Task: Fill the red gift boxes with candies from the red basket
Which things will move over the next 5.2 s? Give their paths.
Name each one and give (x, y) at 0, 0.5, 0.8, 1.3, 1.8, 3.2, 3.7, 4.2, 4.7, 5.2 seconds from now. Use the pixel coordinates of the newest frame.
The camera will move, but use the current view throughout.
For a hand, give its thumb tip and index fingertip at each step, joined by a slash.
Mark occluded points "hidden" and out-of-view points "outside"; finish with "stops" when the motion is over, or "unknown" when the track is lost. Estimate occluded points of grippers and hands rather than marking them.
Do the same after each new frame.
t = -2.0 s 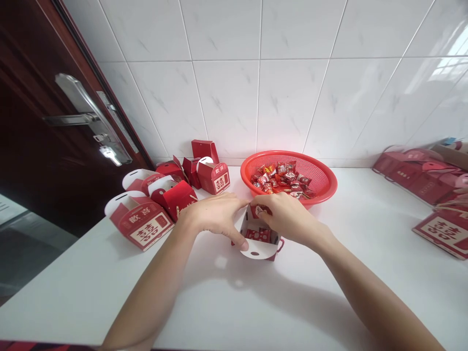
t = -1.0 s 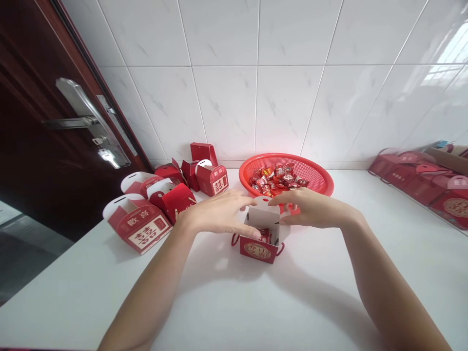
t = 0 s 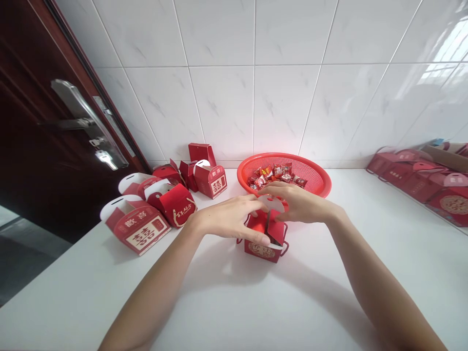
left hand: (274, 244)/(270, 216) (260, 232)/(263, 218) (259, 229)/(259, 209) (258, 230)/(262, 214) (264, 229)/(263, 218) (262, 230)/(260, 220) (262, 229)/(262, 214) (261, 233)/(258, 216) (257, 230)/(255, 218) (243, 233)/(247, 221)
right hand: (275, 216)/(256, 197) (275, 219)/(256, 194) (277, 216)/(262, 201) (279, 229)/(269, 227) (280, 228)/(273, 233) (279, 230)/(275, 233) (282, 225)/(279, 228) (288, 228)/(290, 225) (290, 237)/(287, 236) (293, 229)/(300, 237)

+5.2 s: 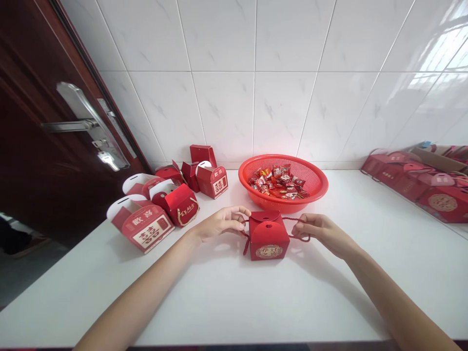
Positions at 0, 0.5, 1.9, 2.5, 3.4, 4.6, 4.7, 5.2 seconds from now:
left hand: (247, 230)/(250, 219) (232, 219)/(235, 213) (252, 234)/(247, 210) (264, 240)/(259, 219) (261, 234)/(260, 223) stops
right hand: (294, 225)/(301, 234) (319, 214)/(325, 225) (319, 226)/(307, 211) (311, 226)/(298, 208) (310, 224)/(297, 208) stops

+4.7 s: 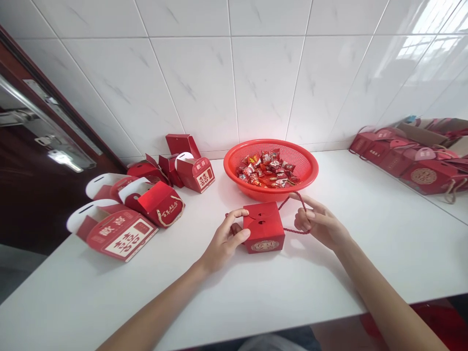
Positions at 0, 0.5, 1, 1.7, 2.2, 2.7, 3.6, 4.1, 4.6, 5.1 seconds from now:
red gift box with round gold emblem and cord handles: (263, 228) (263, 226) (261, 221) (261, 218) (262, 219) (262, 221) (266, 228) (267, 229) (267, 227) (270, 223)
left hand: (249, 228)/(248, 216) (248, 229)/(248, 217) (244, 231)/(246, 220) (242, 232)/(244, 223) (243, 232)/(244, 221) (244, 229)/(245, 219) (228, 215)/(231, 207) (222, 215)/(226, 214) (224, 216)/(228, 215) (222, 194)/(227, 189)
right hand: (302, 212)/(289, 195) (302, 212)/(286, 196) (306, 217)/(288, 197) (309, 216)/(290, 197) (308, 215)/(290, 196) (308, 215)/(288, 195) (308, 216)/(289, 195) (308, 217)/(290, 196) (309, 218)/(292, 197) (310, 201)/(298, 191)

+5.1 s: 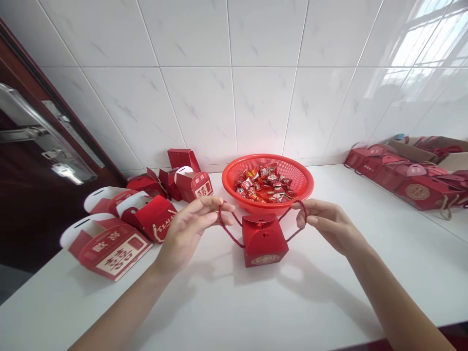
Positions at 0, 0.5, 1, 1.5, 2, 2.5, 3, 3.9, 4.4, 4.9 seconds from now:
red gift box with round gold emblem and cord handles: (264, 241) (266, 241) (266, 241) (285, 244) (356, 208) (375, 206) (392, 204) (377, 199) stops
red gift box with double-happiness label: (108, 248) (108, 248) (108, 248) (108, 248) (108, 248) (108, 248) (108, 248) (108, 248) (112, 250) (148, 260)
left hand: (219, 211)/(224, 205) (267, 206)/(269, 186) (275, 207)/(280, 189) (256, 203)/(265, 196) (213, 221)/(216, 221) (210, 223)/(208, 222) (209, 222)/(208, 223) (121, 214)/(119, 212) (89, 229)/(82, 223) (141, 216)/(142, 218)
right hand: (305, 218)/(293, 207) (263, 206)/(262, 205) (268, 213)/(271, 209) (296, 205)/(299, 203) (374, 186)/(377, 183) unknown

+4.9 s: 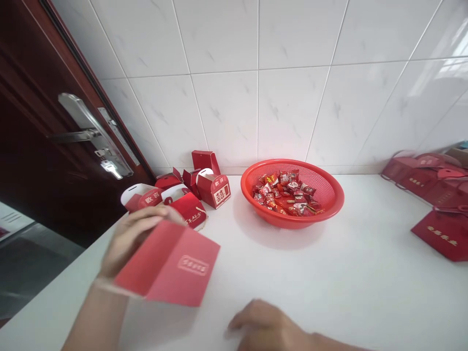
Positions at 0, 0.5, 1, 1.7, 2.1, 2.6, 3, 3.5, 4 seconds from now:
red gift box with double-happiness label: (170, 263) (269, 254) (275, 257) (286, 260) (280, 276) (279, 281) (280, 283) (281, 254) (275, 256)
left hand: (166, 217)/(166, 219) (274, 231)/(279, 220) (282, 249)/(289, 223) (271, 246)/(283, 222) (269, 242)/(292, 237) (274, 237)/(286, 232) (276, 237)/(286, 232) (274, 237)/(282, 236) (266, 235)/(277, 225)
right hand: outside (292, 252)/(297, 233) (280, 255)/(294, 250) (301, 236)/(287, 225) (297, 245)/(279, 234) (299, 250)/(279, 236) (298, 250)/(279, 234) (303, 237)/(289, 224) (315, 236)/(296, 224)

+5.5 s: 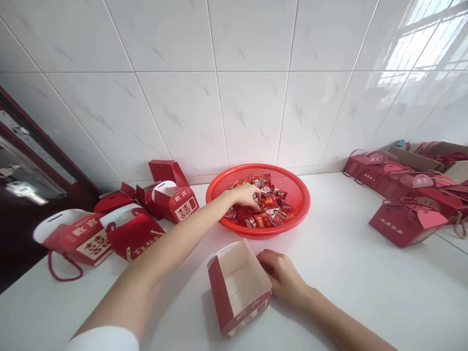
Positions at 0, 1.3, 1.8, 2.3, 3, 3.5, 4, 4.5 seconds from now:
dark red wrapped candy: hidden (298, 228) (284, 237) (286, 243) (287, 248) (288, 252) (288, 264) (287, 261)
bright red and yellow wrapped candy: hidden hidden hidden hidden (289, 228) (288, 235) (283, 243) (282, 241)
left hand: (259, 212)/(260, 202) (293, 238)/(299, 225) (269, 192)/(272, 193) (276, 202)/(276, 197) (285, 236)/(292, 225) (283, 239)/(289, 228) (269, 226)/(272, 211) (263, 220)/(257, 216)
right hand: (262, 270)/(256, 277) (292, 230)/(275, 248) (283, 234)/(281, 251) (286, 239)/(277, 247) (290, 232)/(290, 226) (289, 230)/(284, 229) (281, 240)/(281, 239) (278, 241)/(281, 236)

